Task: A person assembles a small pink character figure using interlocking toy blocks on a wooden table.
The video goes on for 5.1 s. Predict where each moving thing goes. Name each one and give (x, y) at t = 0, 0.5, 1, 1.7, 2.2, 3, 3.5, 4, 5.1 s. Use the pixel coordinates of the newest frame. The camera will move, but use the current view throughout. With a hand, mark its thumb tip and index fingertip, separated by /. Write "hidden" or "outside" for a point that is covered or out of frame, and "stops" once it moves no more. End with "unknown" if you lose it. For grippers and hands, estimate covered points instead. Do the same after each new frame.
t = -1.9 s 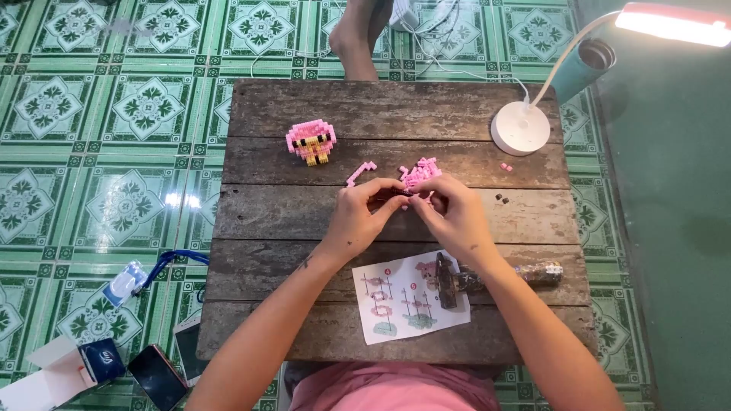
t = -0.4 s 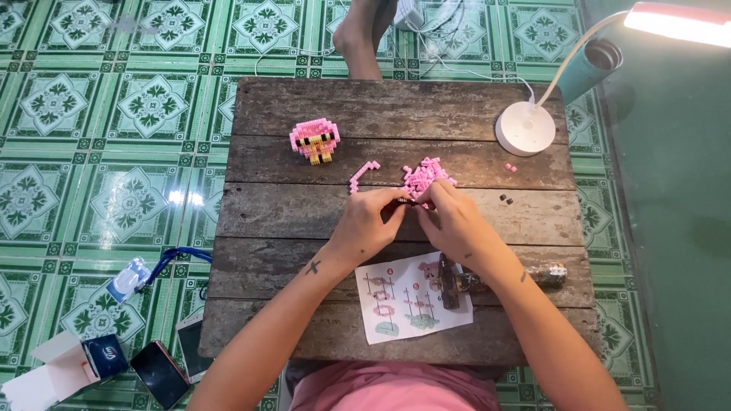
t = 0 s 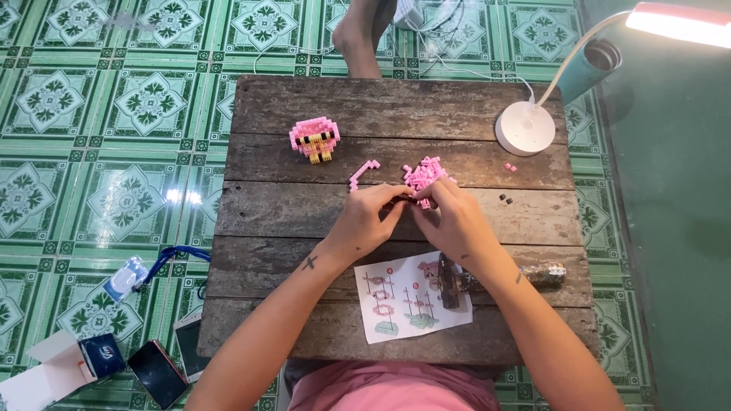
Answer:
right hand: (414, 209)/(417, 199) (416, 211)/(415, 204) (411, 215)/(411, 210) (420, 199)/(418, 191) (417, 207)/(420, 205) (418, 204)/(410, 198) (440, 203)/(419, 201) (416, 203)/(414, 199) (424, 210)/(423, 206)

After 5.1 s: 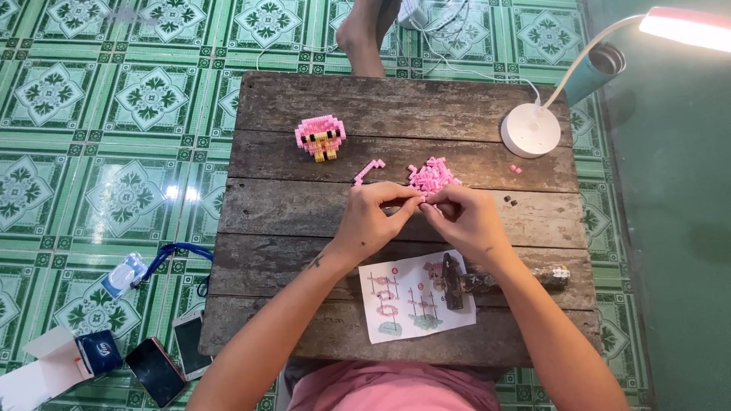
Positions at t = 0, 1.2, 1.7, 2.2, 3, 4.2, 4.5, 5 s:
small pink block piece: (421, 199) (422, 199) (424, 205) (414, 201) (423, 199) (381, 221) (396, 219) hidden
left hand: (417, 199)/(422, 191) (418, 203)/(420, 193) (420, 212)/(423, 199) (412, 204)/(413, 196) (417, 200)/(421, 190) (371, 220)/(378, 217) (391, 219)/(399, 213) (416, 195)/(427, 191)
right hand: (428, 209)/(427, 206) (428, 208)/(423, 203) (427, 214)/(419, 206) (429, 230)/(413, 227) (429, 203)/(424, 196) (415, 205)/(406, 184) (405, 222)/(395, 217) (439, 207)/(436, 193)

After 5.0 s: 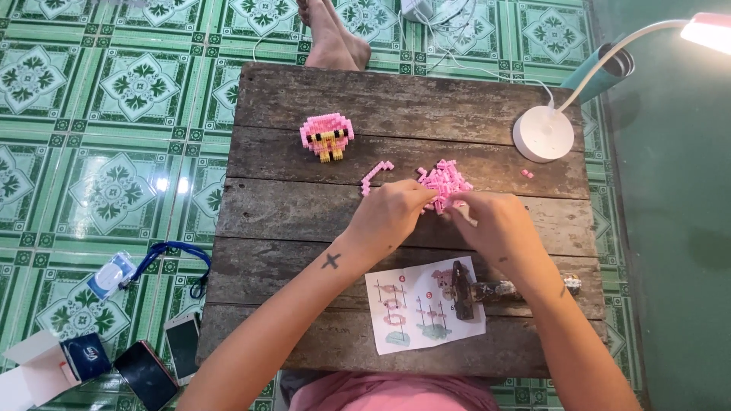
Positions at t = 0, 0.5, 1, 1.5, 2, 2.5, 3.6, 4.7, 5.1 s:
pink zigzag block strip: (373, 174) (376, 172) (373, 178) (381, 188) (407, 188) (408, 185) (410, 182) (423, 185) (420, 186)
left hand: (428, 201)/(439, 197) (383, 195)/(386, 168) (377, 193)/(378, 167) (387, 189)/(390, 182) (412, 174)/(420, 179) (420, 194)/(425, 182) (411, 187)/(418, 161) (418, 187)/(425, 179) (416, 190)/(423, 177)
right hand: (451, 214)/(447, 199) (369, 273)/(370, 274) (316, 285)/(320, 289) (383, 228)/(377, 218) (434, 195)/(428, 190) (438, 197)/(432, 185) (474, 212)/(472, 203) (433, 191)/(429, 182) (441, 197)/(444, 178)

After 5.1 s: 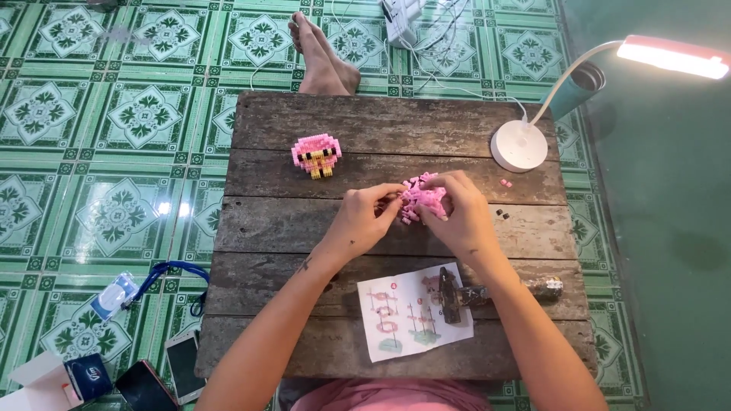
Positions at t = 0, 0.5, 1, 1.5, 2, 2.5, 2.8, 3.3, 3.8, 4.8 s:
left hand: (399, 201)/(406, 189) (402, 205)/(409, 199) (399, 195)/(399, 187) (403, 202)/(403, 192) (402, 203)/(404, 193) (410, 207)/(410, 193) (408, 208)/(410, 197) (393, 188)/(396, 179) (402, 203)/(411, 197) (405, 199)/(405, 200)
right hand: (424, 207)/(425, 189) (411, 213)/(406, 205) (411, 201)/(407, 193) (416, 211)/(418, 203) (413, 210)/(414, 201) (413, 214)/(417, 205) (418, 208)/(419, 199) (404, 225)/(403, 213) (414, 206)/(411, 197) (413, 215)/(410, 211)

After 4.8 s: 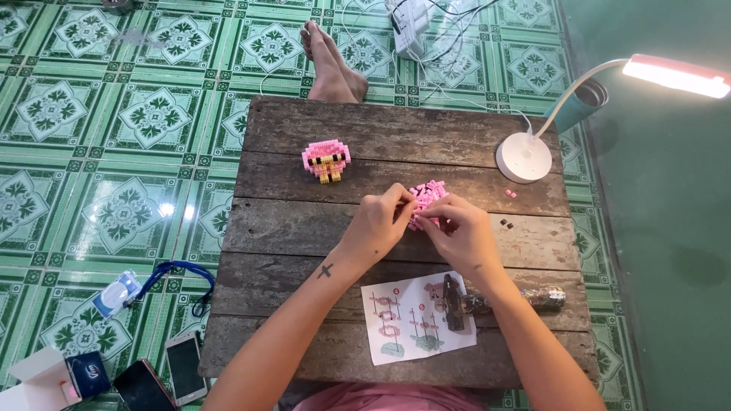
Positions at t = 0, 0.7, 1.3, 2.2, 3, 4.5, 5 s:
left hand: (411, 204)/(412, 205) (409, 223)/(413, 196) (337, 173)/(319, 133) (357, 173)/(340, 147) (346, 172)/(339, 142) (415, 221)/(413, 214) (414, 221)/(413, 216)
right hand: (420, 220)/(417, 216) (450, 224)/(440, 196) (446, 215)/(442, 191) (367, 176)/(350, 149) (373, 181)/(360, 168) (412, 225)/(412, 218) (414, 229)/(407, 219)

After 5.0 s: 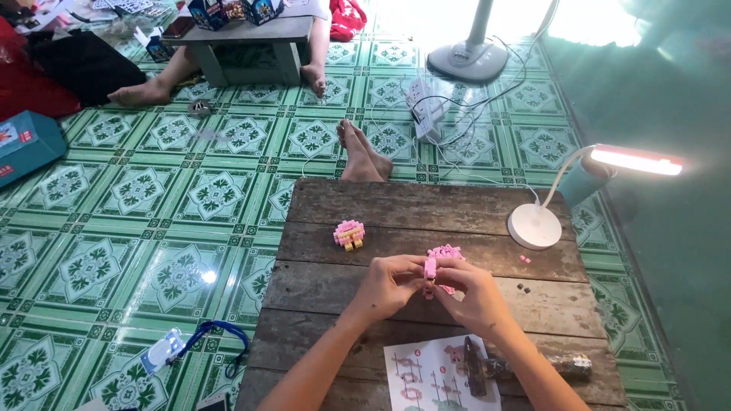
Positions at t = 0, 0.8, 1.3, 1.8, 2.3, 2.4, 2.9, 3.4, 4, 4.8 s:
pink block face layer with black eyes: hidden hidden hidden hidden hidden hidden (387, 266) (378, 275) (361, 272) (361, 272)
pink block face layer with black eyes: (431, 273) (431, 287) (429, 291) (430, 287) (426, 291) (426, 292) (428, 274) (423, 273) (432, 269) (430, 278)
left hand: (431, 282)/(429, 277) (435, 291)/(428, 273) (433, 287)/(434, 266) (435, 282)/(436, 261) (434, 283)/(438, 265) (432, 283)/(436, 266) (377, 262)/(378, 258) (392, 269)/(393, 264) (435, 284)/(427, 260) (429, 268)/(431, 258)
right hand: (432, 290)/(425, 280) (440, 280)/(436, 275) (437, 280)/(433, 277) (436, 277)/(434, 275) (436, 279)/(438, 278) (437, 281)/(442, 279) (447, 273)/(451, 277) (443, 282)/(447, 282) (434, 270)/(436, 264) (436, 286)/(432, 273)

